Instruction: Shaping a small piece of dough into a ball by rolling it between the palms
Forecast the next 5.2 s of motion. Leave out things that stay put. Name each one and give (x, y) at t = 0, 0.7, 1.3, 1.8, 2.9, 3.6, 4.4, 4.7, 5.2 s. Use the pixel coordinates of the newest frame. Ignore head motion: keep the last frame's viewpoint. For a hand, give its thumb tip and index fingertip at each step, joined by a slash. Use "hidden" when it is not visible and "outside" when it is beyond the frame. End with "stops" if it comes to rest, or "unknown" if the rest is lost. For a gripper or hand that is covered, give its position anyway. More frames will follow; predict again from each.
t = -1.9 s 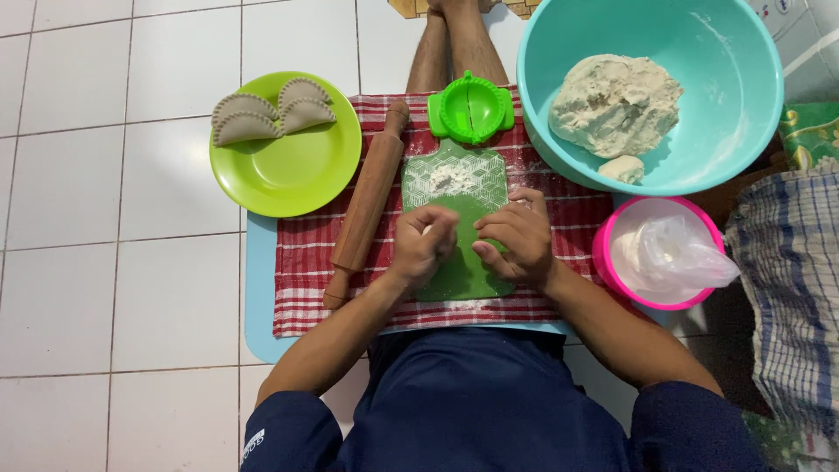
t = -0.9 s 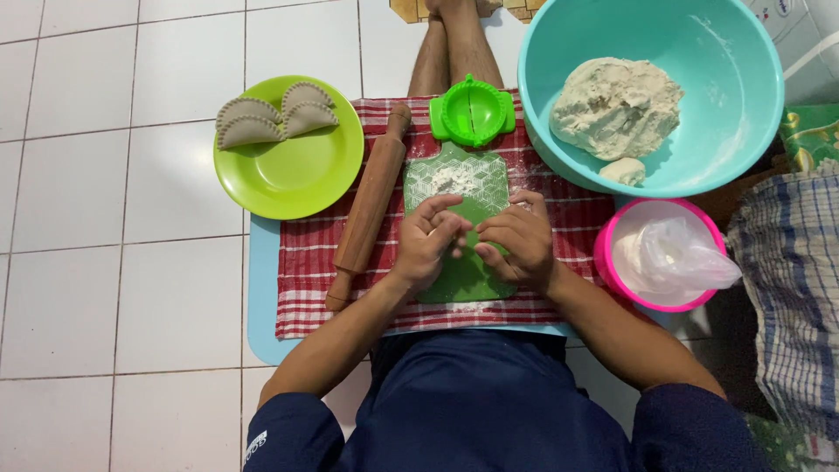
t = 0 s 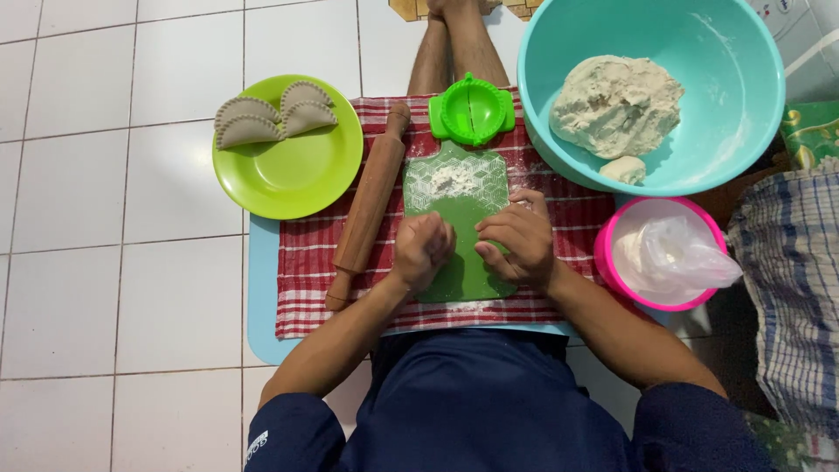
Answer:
small piece of white dough: (443, 231) (447, 233) (433, 233) hidden (422, 233) (438, 216) (439, 238) (449, 245) (462, 225)
left hand: (435, 210)/(433, 246) (449, 208)/(461, 200) (454, 217)/(452, 237) (436, 210)/(436, 240) (443, 212)/(437, 245) (452, 211)/(448, 198) (474, 250)/(452, 206) (481, 260)/(474, 208) (474, 226)/(481, 208)
right hand: (474, 244)/(480, 240) (473, 242)/(480, 238) (473, 242)/(480, 237) (473, 243)/(480, 238) (471, 241)/(476, 234) (468, 242)/(472, 221) (446, 262)/(450, 223) (452, 250)/(448, 230) (464, 229)/(462, 208)

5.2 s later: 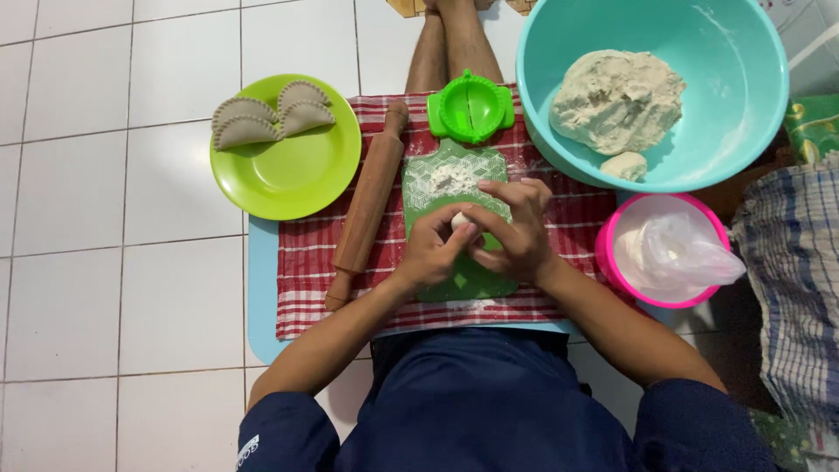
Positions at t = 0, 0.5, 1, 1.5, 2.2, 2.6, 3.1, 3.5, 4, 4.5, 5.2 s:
left hand: (472, 224)/(479, 206) (471, 237)/(473, 228) (469, 236)/(472, 215) (471, 234)/(465, 216) (467, 233)/(467, 224) (467, 232)/(468, 218) (453, 221)/(453, 220) (461, 230)/(456, 237) (465, 233)/(463, 224) (469, 239)/(467, 223) (462, 227)/(458, 228)
right hand: (462, 227)/(460, 206) (454, 241)/(451, 214) (462, 237)/(464, 207) (474, 224)/(469, 221) (468, 248)/(475, 234) (473, 223)/(473, 224) (464, 235)/(467, 231) (468, 235)/(469, 238) (466, 232)/(473, 231) (477, 231)/(477, 239) (466, 238)/(466, 223)

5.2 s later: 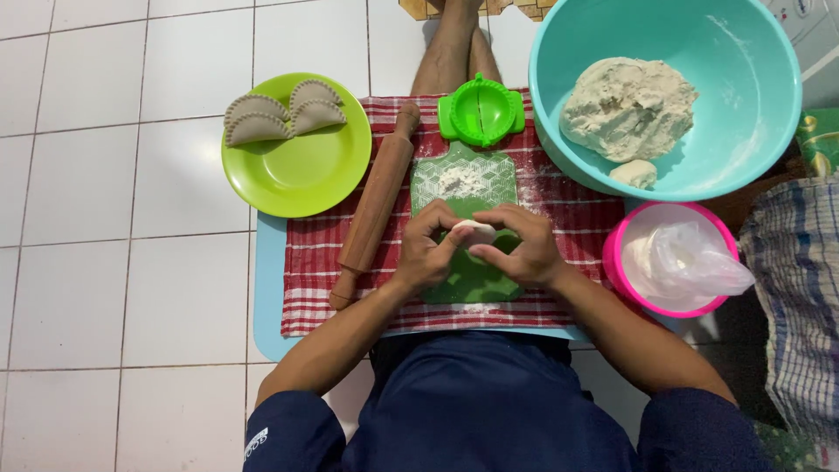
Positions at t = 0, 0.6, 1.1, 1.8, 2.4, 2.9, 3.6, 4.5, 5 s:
left hand: (471, 229)/(467, 231) (473, 230)/(475, 218) (478, 237)/(474, 221) (473, 234)/(471, 235) (473, 233)/(475, 229) (469, 232)/(471, 225) (474, 238)/(461, 250) (477, 232)/(470, 222) (482, 244)/(471, 246)
right hand: (474, 240)/(475, 225) (481, 229)/(483, 227) (481, 238)/(487, 245) (474, 246)/(487, 245) (477, 241)/(479, 225) (477, 235)/(484, 234) (482, 239)/(487, 251) (486, 230)/(488, 229) (484, 238)/(484, 238)

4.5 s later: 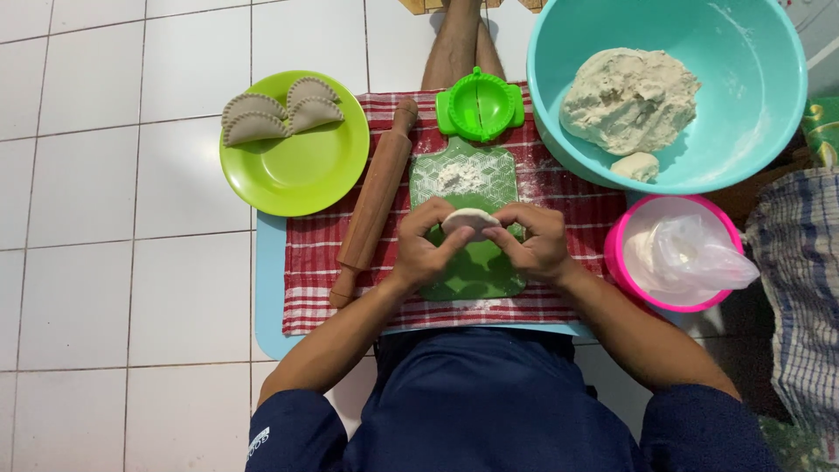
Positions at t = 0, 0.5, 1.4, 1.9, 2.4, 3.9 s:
small piece of white dough: (471, 223) (469, 231) (473, 253) (474, 241) (473, 232) (474, 255)
left hand: (476, 229)/(468, 220) (480, 242)/(470, 243) (475, 241)/(469, 259) (480, 247)/(476, 233) (475, 238)/(468, 229) (483, 267)/(461, 270)
right hand: (485, 228)/(487, 227) (483, 236)/(483, 235) (475, 259)/(495, 267) (487, 238)/(500, 256) (479, 236)/(485, 243) (478, 237)/(495, 266)

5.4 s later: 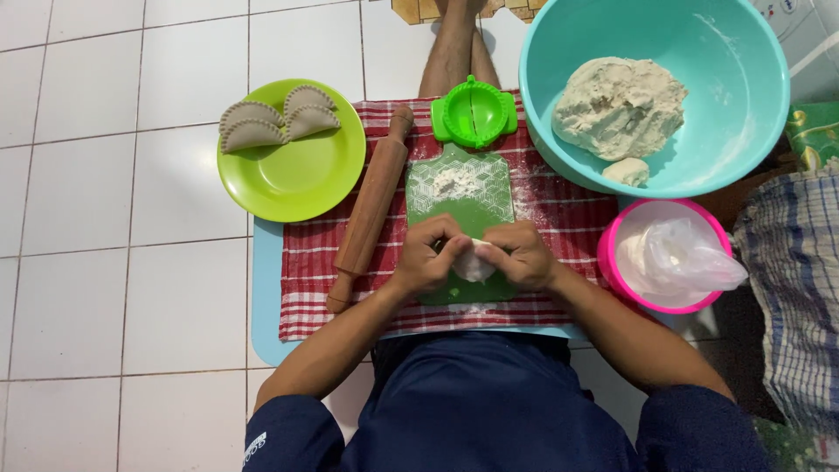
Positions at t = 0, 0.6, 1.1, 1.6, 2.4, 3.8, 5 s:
small piece of white dough: (473, 260) (480, 243) (474, 232) (474, 248) (474, 250) (472, 231) (471, 220)
left hand: (468, 238)/(462, 251) (472, 237)/(470, 239) (475, 241)/(470, 235) (474, 252)/(452, 266) (470, 241)/(452, 262) (460, 225)/(461, 222) (471, 236)/(460, 236)
right hand: (477, 251)/(489, 266) (472, 245)/(482, 251) (474, 240)/(485, 244) (472, 262)/(489, 275) (474, 259)/(496, 274) (479, 236)/(477, 229) (476, 231)/(482, 234)

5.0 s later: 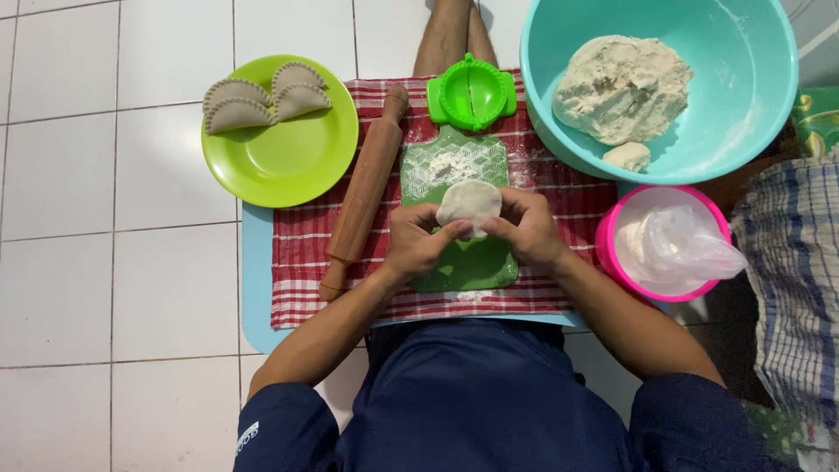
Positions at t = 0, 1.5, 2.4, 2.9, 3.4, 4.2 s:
small piece of white dough: (469, 207) (473, 228) (471, 240) (472, 208) (472, 215) (474, 207)
left hand: (469, 224)/(458, 224) (470, 223)/(464, 240) (467, 230)/(459, 234) (467, 215)/(458, 183) (461, 211)/(460, 197) (463, 217)/(454, 193)
right hand: (474, 219)/(480, 221) (479, 223)/(490, 253) (478, 227)/(479, 239) (481, 209)/(479, 195) (489, 212)/(470, 195) (478, 212)/(479, 182)

